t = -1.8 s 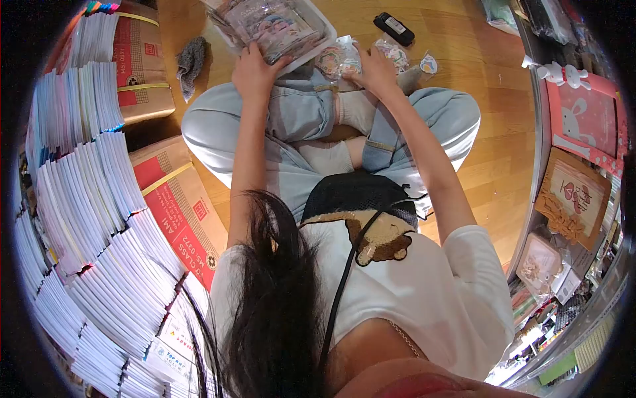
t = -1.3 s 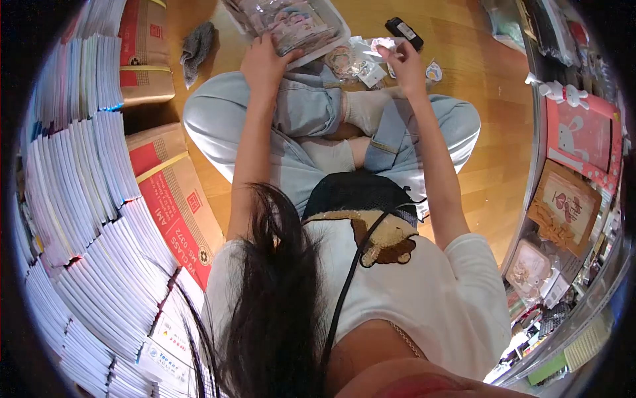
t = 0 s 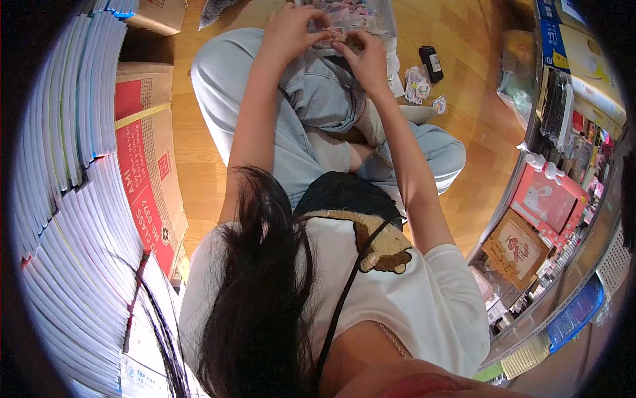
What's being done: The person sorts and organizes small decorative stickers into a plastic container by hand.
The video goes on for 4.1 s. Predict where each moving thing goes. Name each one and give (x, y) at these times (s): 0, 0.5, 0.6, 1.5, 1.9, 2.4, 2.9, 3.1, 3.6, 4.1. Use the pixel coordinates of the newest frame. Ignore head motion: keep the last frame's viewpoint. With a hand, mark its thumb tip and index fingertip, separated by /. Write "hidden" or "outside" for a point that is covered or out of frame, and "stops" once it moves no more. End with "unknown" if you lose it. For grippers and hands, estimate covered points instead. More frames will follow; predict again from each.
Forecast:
left hand: (327, 35)/(321, 19) (331, 34)/(326, 22) (329, 36)/(326, 24) (321, 40)/(322, 37) (322, 41)/(324, 38) (330, 43)/(328, 39) (344, 51)/(333, 43) (338, 48)/(329, 43) (340, 46)/(334, 43) (334, 47)/(320, 43)
right hand: (336, 44)/(349, 36) (343, 45)/(348, 40) (344, 45)/(348, 39) (370, 56)/(369, 50) (376, 66)/(374, 60) (376, 75)/(376, 66) (378, 71)/(379, 62) stops

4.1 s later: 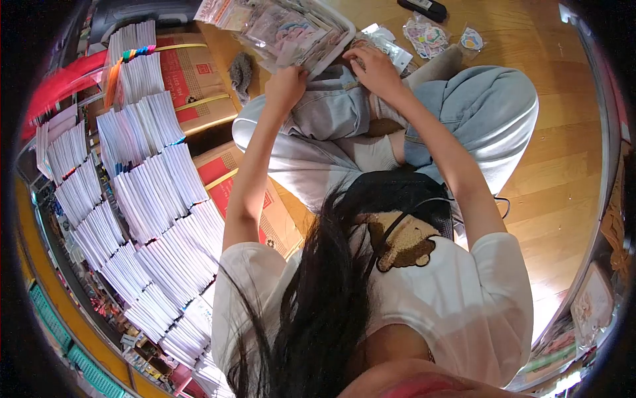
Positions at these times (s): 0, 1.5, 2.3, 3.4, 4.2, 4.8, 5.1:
white rectangular sticker sheet with blue design: (396, 55) (391, 49) (396, 49) (365, 2) (325, 3) (324, 12) hidden
left hand: (306, 73)/(302, 75) (301, 76)/(299, 71) (294, 79)/(292, 65) (250, 16)/(253, 6) (308, 12)/(315, 7) (310, 16)/(310, 13) (311, 16)/(311, 13)
right hand: (351, 60)/(347, 55) (392, 62)/(402, 38) (391, 49)/(402, 42) (370, 3)/(380, 1) (332, 6)/(340, 3) (331, 11)/(336, 11) (333, 12)/outside

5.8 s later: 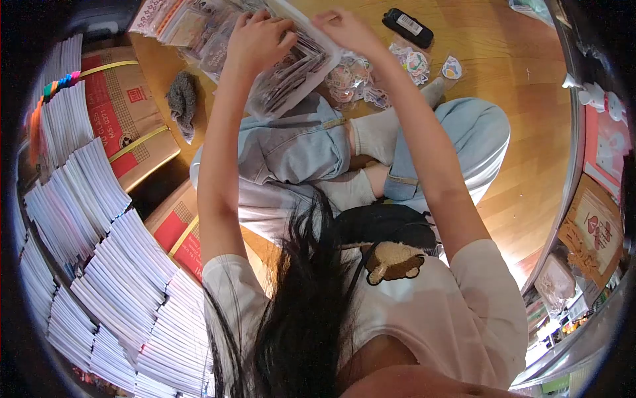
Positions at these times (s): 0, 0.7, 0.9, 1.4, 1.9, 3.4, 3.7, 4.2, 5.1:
green cartoon sticker packet: (356, 70) (365, 69) (382, 51) (347, 17) (309, 27) hidden hidden hidden hidden
small blue and orange sticker packet: (452, 68) (452, 68) (452, 68) (452, 68) (452, 68) (452, 68) (452, 68) (451, 69) (314, 31)
right hand: (311, 25)/(321, 19) (372, 72)/(387, 64) (391, 69)/(399, 65) (363, 31)/(375, 22) (319, 36)/(331, 28) (309, 38)/(309, 31) (440, 48)/(446, 37) (449, 77)/(464, 64) (318, 31)/(324, 19)

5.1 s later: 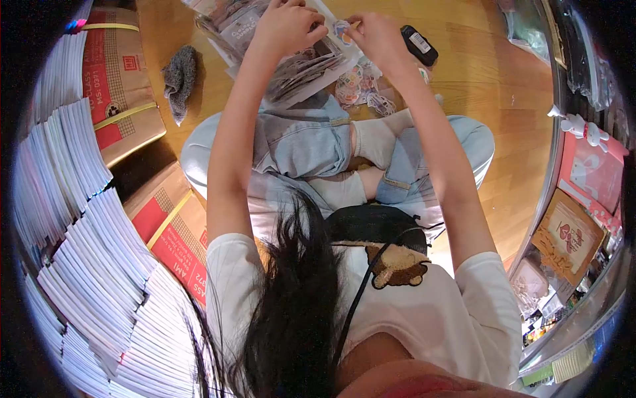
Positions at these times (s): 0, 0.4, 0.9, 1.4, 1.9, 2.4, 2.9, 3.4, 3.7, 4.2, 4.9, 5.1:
multicolored sticker packet: (413, 77) (413, 77) (413, 77) (413, 77) (408, 75) (373, 14) (319, 12) (323, 12) hidden hidden hidden hidden
left hand: (322, 27)/(312, 23) (318, 28)/(312, 27) (320, 28)/(311, 26) (317, 26)/(321, 18) (319, 27)/(319, 22) (322, 28)/(313, 25) (320, 29)/(311, 25) (319, 27)/(312, 23) (319, 28)/(313, 23) (320, 17)/(324, 8) (343, 78)/(352, 59) (332, 83)/(348, 62)
right hand: (345, 31)/(351, 22) (337, 36)/(341, 30) (336, 34)/(341, 30) (382, 34)/(385, 29) (412, 79)/(428, 71) (385, 22)/(387, 22) (320, 12)/(326, 0) (322, 9)/outside (313, 11)/(322, 1) (408, 58)/(414, 48) (407, 78)/(421, 68) (408, 76)/(419, 70)

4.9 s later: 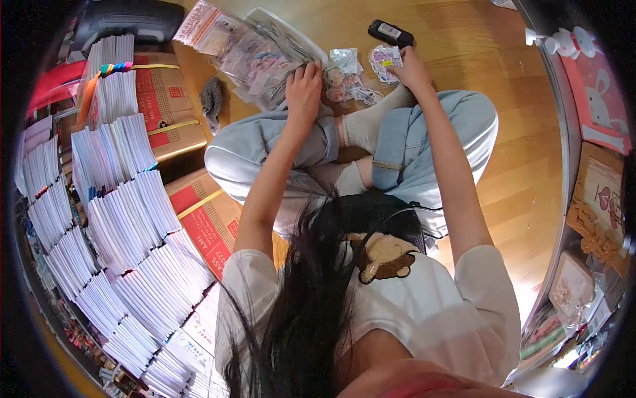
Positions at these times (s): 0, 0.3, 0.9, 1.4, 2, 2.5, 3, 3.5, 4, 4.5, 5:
white plastic bin of sticker packets: (270, 60) (266, 60) (255, 69) stops
purple patterned sticker packet with yellow tag: (386, 63) (389, 62) (371, 47) (360, 51) (333, 35) (275, 18) hidden hidden hidden hidden hidden
purple figure sticker packet with yellow tag: hidden hidden (352, 50) (322, 64) (336, 43) (288, 21) (282, 21) (278, 22) (291, 28) hidden hidden
left hand: (315, 78)/(316, 61) (306, 84)/(314, 65) (332, 76)/(333, 70) (302, 64)/(312, 74) (269, 42)/(275, 30) (267, 47)/(265, 42) (269, 48)/(262, 49) (268, 47)/(262, 48) (266, 45)/(262, 49) (265, 45)/(260, 48) (268, 43)/(263, 41)
right hand: (388, 67)/(402, 55) (389, 65)/(402, 58) (375, 51)/(367, 48) (367, 51)/(363, 57) (340, 37)/(341, 40) (285, 14)/(293, 8) (271, 23)/(276, 19) (270, 20)/(280, 17) (281, 26)/(298, 27) (281, 27)/(293, 23) (326, 59)/(332, 42)

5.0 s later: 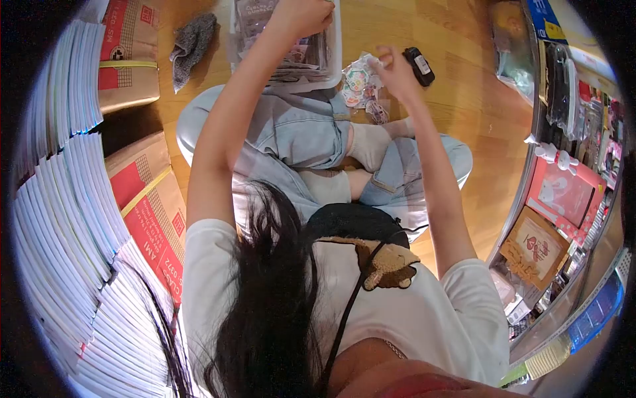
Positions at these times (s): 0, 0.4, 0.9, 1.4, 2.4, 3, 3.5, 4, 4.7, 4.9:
clear packet of green and pink stickers: (357, 80) (361, 88) (437, 109) (426, 112) (402, 114) (398, 48) outside hidden hidden hidden
clear packet of round pastel stickers: (353, 97) (364, 98) (382, 101) (404, 106) (345, 95) (362, 38) hidden hidden hidden hidden
left hand: (331, 14)/(322, 6) (351, 49)/(357, 44) (356, 92)/(348, 86) (409, 110)/(395, 87) (336, 71)/(315, 63) (356, 14)/(326, 11) (360, 32)/(334, 19) (359, 31)/(354, 26) (341, 36)/(339, 29) (355, 34)/(351, 27)
right hand: (367, 63)/(377, 48) (371, 99)/(371, 85) (444, 120)/(432, 110) (437, 123)/(444, 110) (415, 119)/(413, 109) (409, 51)/(408, 43) outside outside outside outside

